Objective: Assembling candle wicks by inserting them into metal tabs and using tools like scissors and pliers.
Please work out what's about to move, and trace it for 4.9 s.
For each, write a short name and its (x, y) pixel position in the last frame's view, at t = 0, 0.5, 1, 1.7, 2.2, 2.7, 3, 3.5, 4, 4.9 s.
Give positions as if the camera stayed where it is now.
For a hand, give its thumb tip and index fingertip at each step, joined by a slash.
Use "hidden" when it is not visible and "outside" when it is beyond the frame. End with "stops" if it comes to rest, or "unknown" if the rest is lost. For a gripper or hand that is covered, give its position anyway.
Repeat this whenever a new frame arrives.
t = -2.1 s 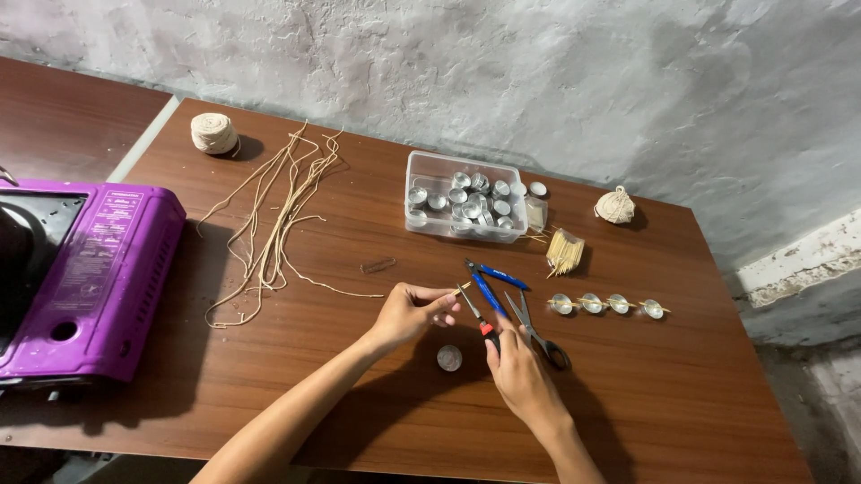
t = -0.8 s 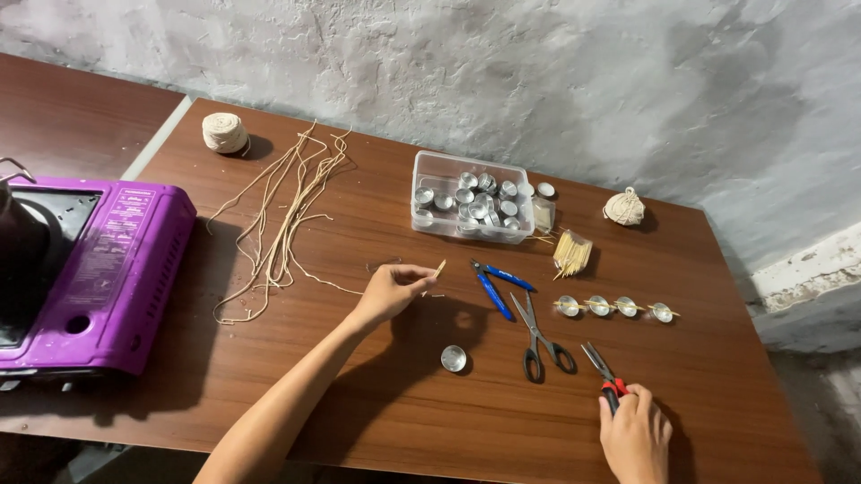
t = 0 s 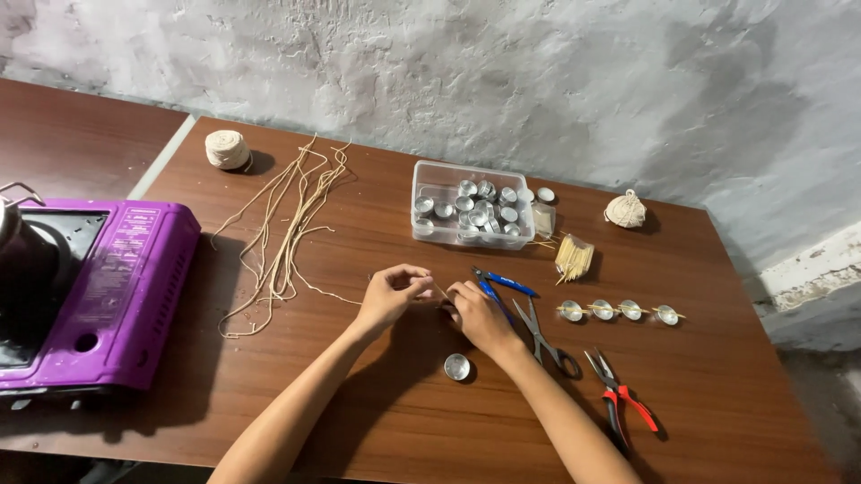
short wick with metal tab: (439, 290) (460, 295) (466, 295) (468, 298) (468, 301) (466, 301) (465, 303) stops
wooden toothpick wick holder: (447, 301) (467, 296) (473, 295) (473, 298) (473, 301) (471, 301) (477, 301) (470, 305) stops
left hand: (435, 282)/(432, 276) (451, 289)/(450, 288) (454, 293)/(456, 295) (456, 297)/(455, 302) (461, 301)/(462, 305) (466, 301)/(466, 308) (467, 301)/(464, 302) (462, 307)/(459, 312) stops
right hand: (451, 312)/(449, 303) (477, 300)/(478, 289) (477, 299)/(474, 293) (484, 300)/(481, 300) (477, 302)/(478, 297) (474, 306)/(473, 298) (472, 307)/(478, 282) (471, 307)/(465, 305) stops

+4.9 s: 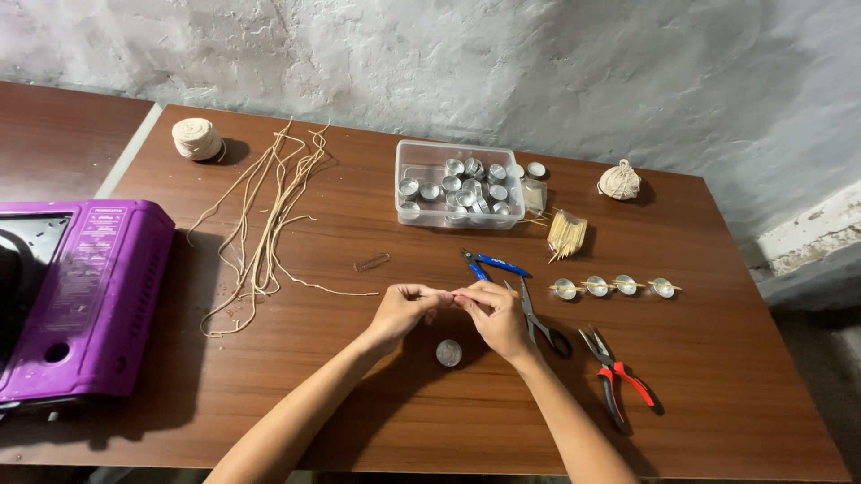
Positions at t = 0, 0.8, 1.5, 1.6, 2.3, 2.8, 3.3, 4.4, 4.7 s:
metal tealight cup: (449, 352) (449, 352) (449, 352) (449, 352) (449, 352) (447, 353) (453, 357) (594, 319) (567, 307)
short wick with metal tab: (451, 297) (449, 329) (445, 355) (445, 355) (444, 356) (446, 355) (452, 358) (598, 319) (569, 308)
wooden toothpick wick holder: (452, 294) (452, 328) (447, 353) (447, 353) (447, 355) (450, 355) (449, 357) (595, 317) (567, 307)
black-handled scissors: (530, 317) (530, 317) (530, 317) (530, 317) (530, 317) (530, 317) (530, 317) (529, 322) (492, 320)
blue-handled wire cutters: (484, 266) (484, 266) (484, 266) (484, 266) (484, 266) (484, 266) (484, 266) (488, 268) (458, 264)
left hand: (452, 298)/(448, 302) (438, 329)/(438, 331) (429, 359)/(429, 355) (428, 359)/(428, 356) (426, 358)/(430, 355) (428, 355)/(424, 353) (425, 348)/(410, 356) (534, 345)/(540, 318) (493, 342)/(508, 315)
right hand: (454, 295)/(450, 294) (464, 327)/(459, 323) (458, 354)/(454, 353) (457, 356)/(454, 355) (458, 357)/(453, 355) (457, 369)/(459, 331) (452, 374)/(453, 346) (589, 335)/(593, 310) (564, 325)/(566, 298)

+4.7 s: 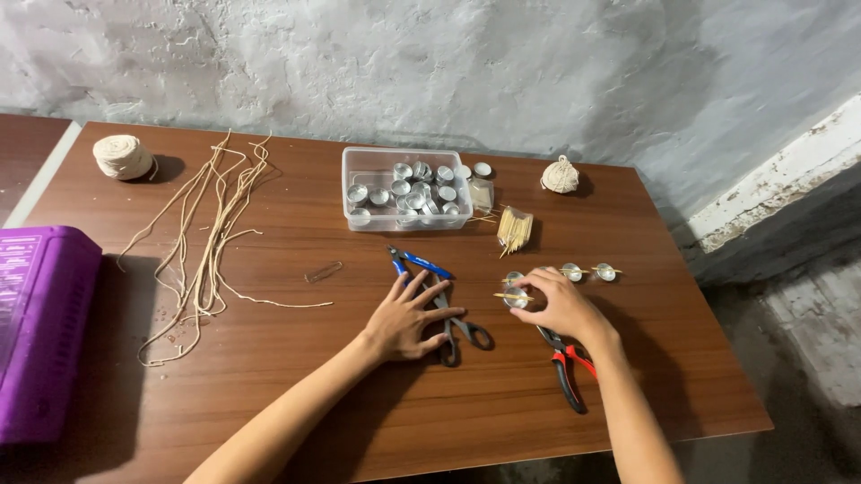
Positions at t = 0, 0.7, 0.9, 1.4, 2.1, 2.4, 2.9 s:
metal tealight cup: (515, 297) (482, 283) stops
short wick with metal tab: (515, 297) (481, 282) stops
wooden toothpick wick holder: (513, 296) (480, 282) stops
black-handled scissors: (447, 316) (411, 316) stops
blue-handled wire cutters: (410, 265) (379, 262) stops
left hand: (448, 338)/(461, 310) (406, 341)/(426, 311) (407, 340)/(427, 310) (407, 342)/(426, 311) (407, 342)/(427, 307) (408, 338)/(431, 305) (407, 335)/(420, 300)
right hand: (515, 315)/(515, 288) (481, 301)/(482, 277) (482, 299)/(483, 275) (483, 300)/(485, 275) (533, 320)/(550, 286) (558, 376)/(579, 338) (557, 362)/(567, 335)

